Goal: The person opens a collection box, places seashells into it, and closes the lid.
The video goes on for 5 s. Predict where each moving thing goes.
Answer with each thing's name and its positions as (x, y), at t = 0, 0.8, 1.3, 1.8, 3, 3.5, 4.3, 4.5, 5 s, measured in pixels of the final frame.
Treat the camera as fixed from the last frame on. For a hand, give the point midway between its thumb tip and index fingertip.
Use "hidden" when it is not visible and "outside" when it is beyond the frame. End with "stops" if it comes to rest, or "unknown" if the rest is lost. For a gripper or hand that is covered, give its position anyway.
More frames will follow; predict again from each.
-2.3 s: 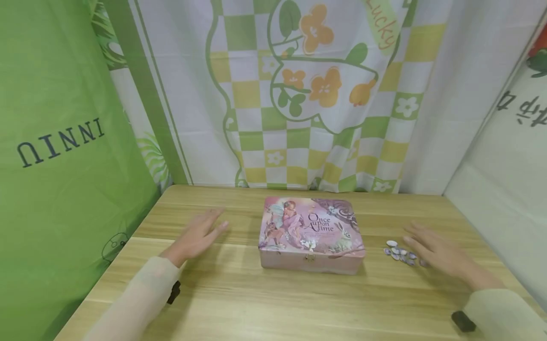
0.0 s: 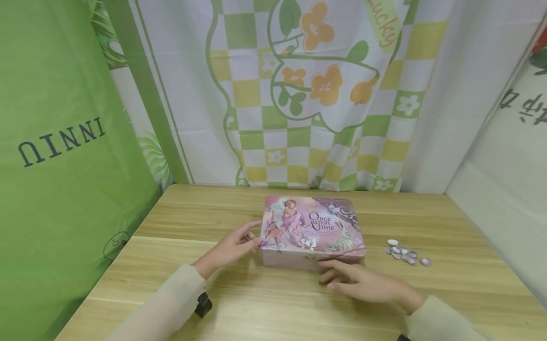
pink hinged tin box: (312, 233) (312, 233) (312, 234) (313, 233) (313, 232) (312, 232) (312, 224) (312, 219) (312, 214)
left hand: (267, 229) (267, 230) (267, 230) (266, 227) (268, 216) (267, 208) (268, 180) (268, 176) (268, 169)
right hand: (326, 273) (321, 272) (317, 269) (312, 266) (326, 243) (368, 223) (363, 181) (365, 175) (360, 171)

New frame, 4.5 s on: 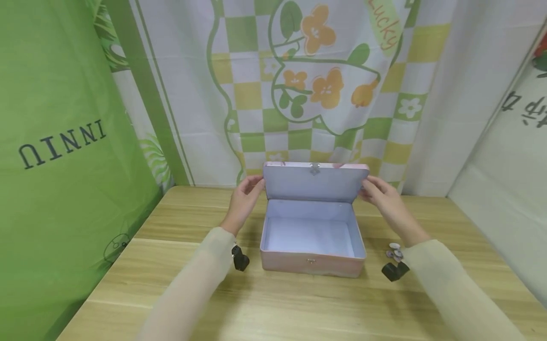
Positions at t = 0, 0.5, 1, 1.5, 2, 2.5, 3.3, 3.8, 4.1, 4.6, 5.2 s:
left hand: (268, 179) (269, 171) (273, 171) (275, 174) (276, 177) (276, 179) (274, 198) (274, 217) (273, 226) (273, 232) (273, 232)
right hand: (366, 178) (362, 174) (355, 174) (353, 177) (352, 181) (351, 184) (360, 191) (363, 196) (365, 196) (375, 204) (389, 227)

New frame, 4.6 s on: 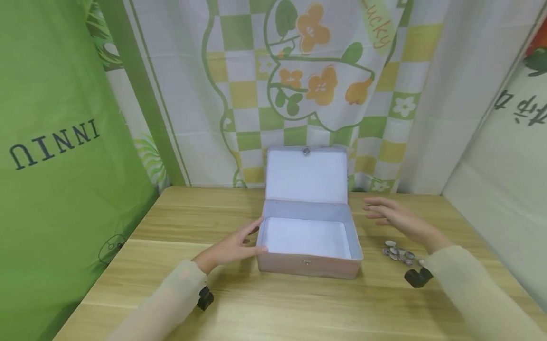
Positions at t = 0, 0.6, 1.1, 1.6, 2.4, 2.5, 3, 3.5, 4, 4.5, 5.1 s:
larger white seashell: (390, 243) (390, 243) (389, 243) (390, 243) (389, 227) (387, 224) (367, 215) (330, 217) (300, 225) (288, 230) (272, 234)
right hand: (370, 203) (385, 225) (389, 240) (389, 242) (388, 228) (387, 225) (368, 214) (331, 218) (302, 225) (289, 230) (289, 229)

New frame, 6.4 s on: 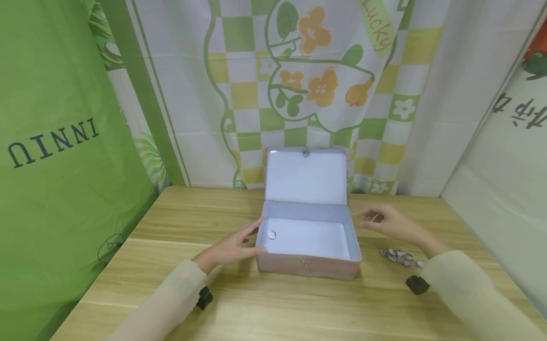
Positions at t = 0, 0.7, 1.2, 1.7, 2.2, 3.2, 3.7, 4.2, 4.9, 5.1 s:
small purple-white seashell: (384, 253) (384, 253) (384, 251) (383, 245) (380, 228) (323, 218) (302, 220) (293, 225) (283, 244) (283, 244)
right hand: (361, 220) (381, 248) (381, 251) (382, 245) (377, 229) (324, 219) (302, 221) (295, 224) stops

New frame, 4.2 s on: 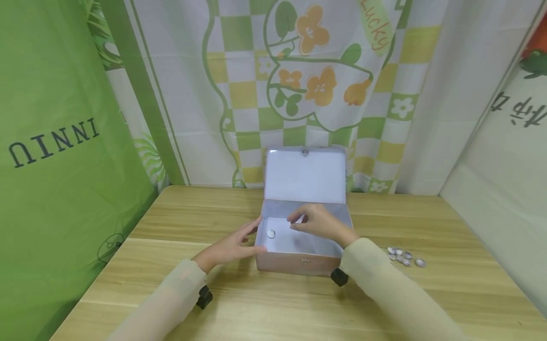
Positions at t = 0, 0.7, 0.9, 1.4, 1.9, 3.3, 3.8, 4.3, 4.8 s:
small purple-white seashell: (292, 224) (283, 243) stops
small white seashell: (391, 250) (391, 250) (391, 250) (391, 250) (391, 250) (390, 249) (390, 250) (387, 241) (380, 229)
right hand: (294, 223) (293, 225) (297, 224) (315, 221) (348, 220) (389, 250) (390, 249) (386, 239) (379, 228)

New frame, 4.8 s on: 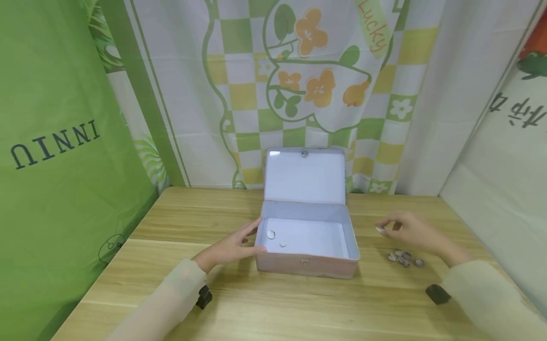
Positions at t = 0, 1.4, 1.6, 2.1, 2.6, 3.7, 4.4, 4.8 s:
small white seashell: (379, 229) (302, 226) (298, 227) (297, 232) hidden (314, 249) stops
right hand: (379, 228) (304, 226) (301, 228) (300, 232) (302, 232) (344, 221) (377, 228) (386, 246)

